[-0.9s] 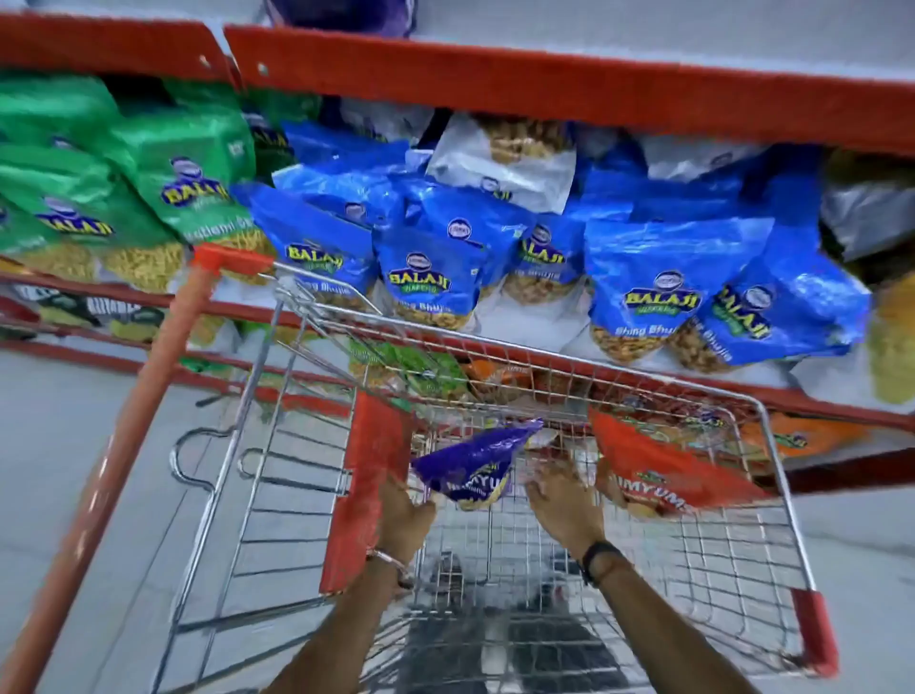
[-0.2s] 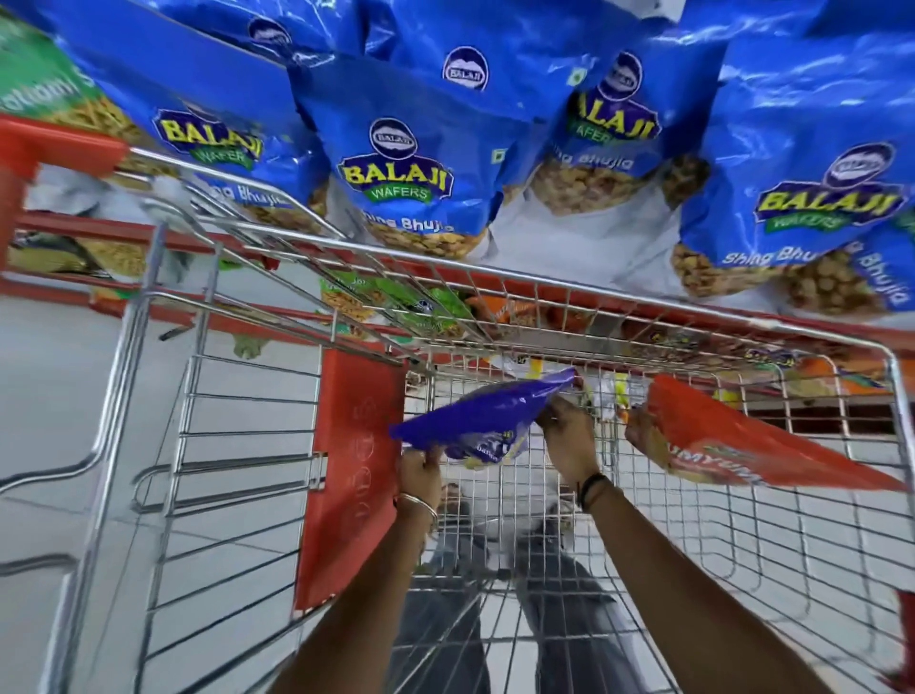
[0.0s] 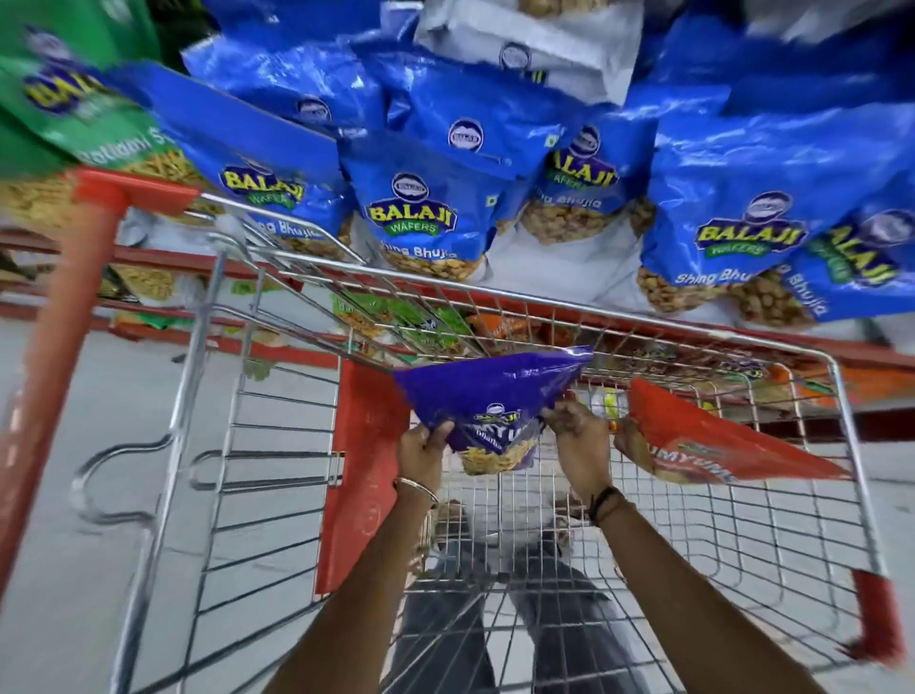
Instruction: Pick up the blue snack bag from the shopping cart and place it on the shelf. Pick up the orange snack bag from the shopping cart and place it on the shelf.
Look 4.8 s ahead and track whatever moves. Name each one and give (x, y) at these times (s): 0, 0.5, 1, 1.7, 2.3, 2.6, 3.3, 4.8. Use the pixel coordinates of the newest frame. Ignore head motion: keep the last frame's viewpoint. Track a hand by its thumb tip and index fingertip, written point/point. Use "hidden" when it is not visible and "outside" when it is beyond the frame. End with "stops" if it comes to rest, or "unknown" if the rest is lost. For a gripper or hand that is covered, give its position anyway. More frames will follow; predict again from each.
dark blue Numyums snack bag: (492, 408) (601, 234) hidden hidden hidden hidden hidden hidden
left hand: (455, 414)/(450, 436) (469, 266)/(459, 325) unknown
right hand: (546, 414)/(542, 407) (735, 283)/(749, 336) unknown

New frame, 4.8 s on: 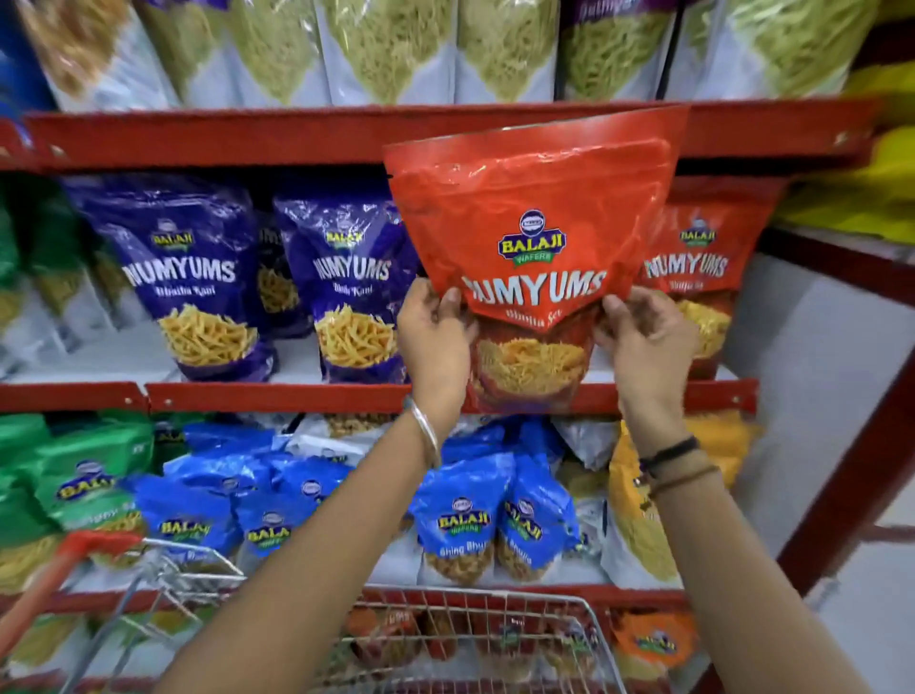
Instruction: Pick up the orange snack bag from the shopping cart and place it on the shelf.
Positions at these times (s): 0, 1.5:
left hand: (452, 292)/(459, 293) (452, 292)/(476, 300)
right hand: (609, 296)/(610, 296) (593, 298)/(555, 323)

